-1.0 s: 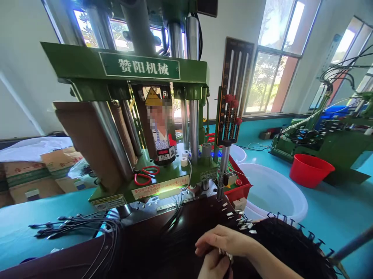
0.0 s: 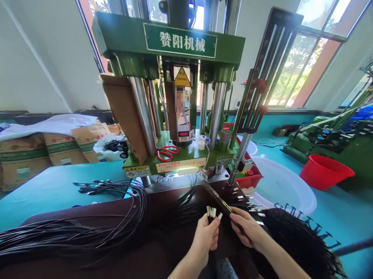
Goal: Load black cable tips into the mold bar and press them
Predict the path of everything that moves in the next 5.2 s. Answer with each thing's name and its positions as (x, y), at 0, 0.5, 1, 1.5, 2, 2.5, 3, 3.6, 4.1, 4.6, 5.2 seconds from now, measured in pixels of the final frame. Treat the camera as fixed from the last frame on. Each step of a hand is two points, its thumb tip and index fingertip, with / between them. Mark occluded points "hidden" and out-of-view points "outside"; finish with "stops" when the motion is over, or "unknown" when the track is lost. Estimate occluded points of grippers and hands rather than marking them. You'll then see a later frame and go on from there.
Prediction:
black cable bunch with white tips: (212, 217) (220, 220) (219, 218) (217, 219) (215, 223) (212, 226) (214, 233) (213, 235) (213, 240) (212, 241) (210, 243)
slotted metal mold bar: (221, 203) (226, 204) (230, 207) (224, 206) (223, 207) (224, 209) (217, 213) (217, 212) (215, 215) stops
left hand: (221, 213)/(216, 221) (235, 220)/(226, 225) (230, 214)/(222, 220) (224, 212)/(220, 218) (224, 211)/(218, 220) (206, 203)/(205, 213) (213, 207)/(210, 217) (204, 206)/(201, 216) (208, 208)/(203, 218) (203, 208)/(198, 224) (202, 209)/(195, 223)
right hand: (230, 215)/(224, 209) (233, 216)/(226, 208) (235, 214)/(230, 206) (231, 217)/(224, 208) (232, 218)/(224, 208) (233, 219)/(225, 209) (228, 225)/(220, 212) (230, 223)/(222, 214) (227, 228)/(219, 215) (231, 225)/(220, 216) (229, 230)/(219, 218)

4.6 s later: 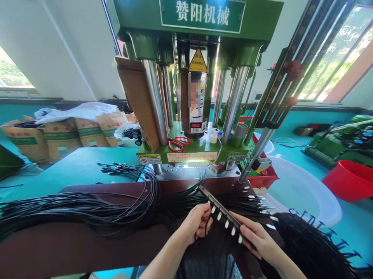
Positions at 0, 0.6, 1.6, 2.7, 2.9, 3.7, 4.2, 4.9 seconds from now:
black cable bunch with white tips: (218, 236) (216, 236) (211, 205) stops
slotted metal mold bar: (223, 211) (221, 212) (205, 190) stops
left hand: (210, 203)/(204, 217) (210, 203)/(202, 216) (183, 194)/(184, 200) (187, 183)/(186, 184) stops
right hand: (239, 224)/(228, 213) (237, 229)/(226, 215) (226, 188)/(215, 186) (216, 183)/(214, 185) stops

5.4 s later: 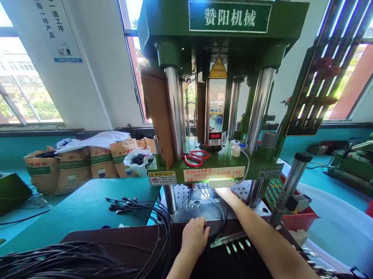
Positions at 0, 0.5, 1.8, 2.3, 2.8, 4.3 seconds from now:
slotted metal mold bar: hidden hidden hidden hidden (210, 191) (224, 219)
black cable bunch with molded ends: (219, 213) (219, 213) (225, 207) (226, 203) (229, 213) (150, 210)
left hand: (207, 228)/(206, 228) (206, 227)/(205, 228) (221, 198)/(220, 193) (219, 194)/(222, 189) (227, 211)/(233, 214) (142, 198)/(139, 203)

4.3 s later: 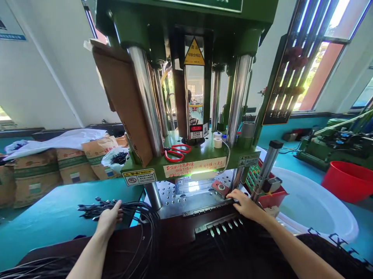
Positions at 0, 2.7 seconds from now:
black cable bunch with white tips: (230, 242) (211, 204)
slotted metal mold bar: (219, 222) (200, 181)
right hand: (238, 205)/(228, 202) (208, 179)/(205, 176)

